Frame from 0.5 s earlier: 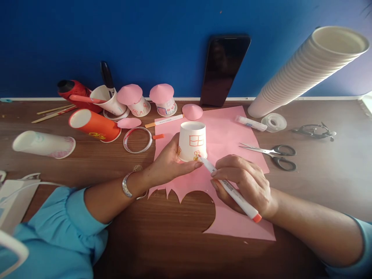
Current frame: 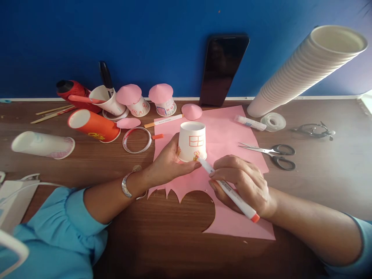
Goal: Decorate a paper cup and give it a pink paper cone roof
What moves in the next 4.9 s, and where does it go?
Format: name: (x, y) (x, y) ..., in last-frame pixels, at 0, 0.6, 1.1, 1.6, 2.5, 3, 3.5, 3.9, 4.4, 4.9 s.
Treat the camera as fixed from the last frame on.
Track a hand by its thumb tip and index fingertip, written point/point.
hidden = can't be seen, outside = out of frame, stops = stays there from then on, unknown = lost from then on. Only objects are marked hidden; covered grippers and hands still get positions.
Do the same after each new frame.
white paper cup with window and flower drawings: (192, 142) (189, 139) (186, 135) (185, 135) (187, 136) (190, 138) (192, 140) stops
white marker with red tip: (229, 191) (246, 198) hidden hidden (254, 150) (259, 168) (245, 178) stops
left hand: (202, 164)/(194, 143) (199, 159)/(195, 140) (192, 155)/(192, 137) (193, 155)/(192, 136) (194, 156)/(195, 136) (195, 159)/(196, 136) (199, 162)/(199, 140) stops
right hand: (214, 177)/(210, 181) (225, 201)/(204, 187) unknown

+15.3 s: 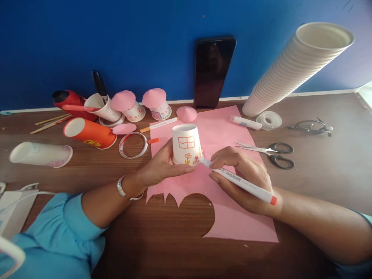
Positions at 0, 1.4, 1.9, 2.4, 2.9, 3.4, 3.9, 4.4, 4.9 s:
white paper cup with window and flower drawings: (187, 145) (185, 144) (192, 146) (190, 152) (186, 143) stops
white marker with red tip: (237, 180) (245, 165) (231, 158) (222, 170) (247, 179) (236, 189) (233, 188) stops
left hand: (196, 170)/(196, 147) (192, 167)/(194, 142) (191, 170)/(195, 141) (196, 186)/(200, 147) (193, 168)/(192, 139) (194, 169)/(194, 143) (195, 169)/(195, 145) stops
right hand: (212, 173)/(214, 172) (222, 162)/(219, 158) (209, 160)/(212, 157) (205, 169)/(205, 169) (227, 177)/(210, 159) (212, 180)/(212, 177) (210, 178)/(209, 175) stops

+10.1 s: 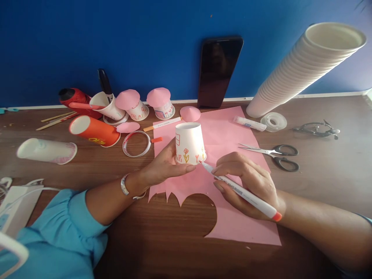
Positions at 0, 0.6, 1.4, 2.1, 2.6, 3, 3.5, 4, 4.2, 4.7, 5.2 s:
white paper cup with window and flower drawings: (189, 143) (190, 145) (190, 144) (192, 145) (192, 146) (191, 145) (192, 143) (196, 147) (195, 150) (193, 148) (192, 147)
white marker with red tip: (240, 190) (241, 191) (239, 191) (237, 195) (236, 194) (245, 193) (242, 159) (233, 158) (228, 163) (228, 163) (244, 203)
left hand: (198, 168)/(197, 144) (199, 170)/(198, 144) (199, 168)/(197, 145) (202, 169)/(197, 147) (202, 171)/(198, 148) (200, 171)/(196, 142) (195, 169)/(195, 138) (197, 173)/(204, 142) (203, 181)/(203, 145) (202, 176)/(200, 146) (202, 171)/(194, 142)
right hand: (218, 179)/(214, 177) (218, 179)/(215, 178) (217, 179)/(216, 178) (214, 182)/(211, 181) (214, 182)/(210, 182) (219, 183)/(217, 178) (225, 157)/(220, 151) (213, 163)/(210, 158) (212, 166)/(207, 163) (214, 165)/(206, 161) (228, 207)/(205, 181)

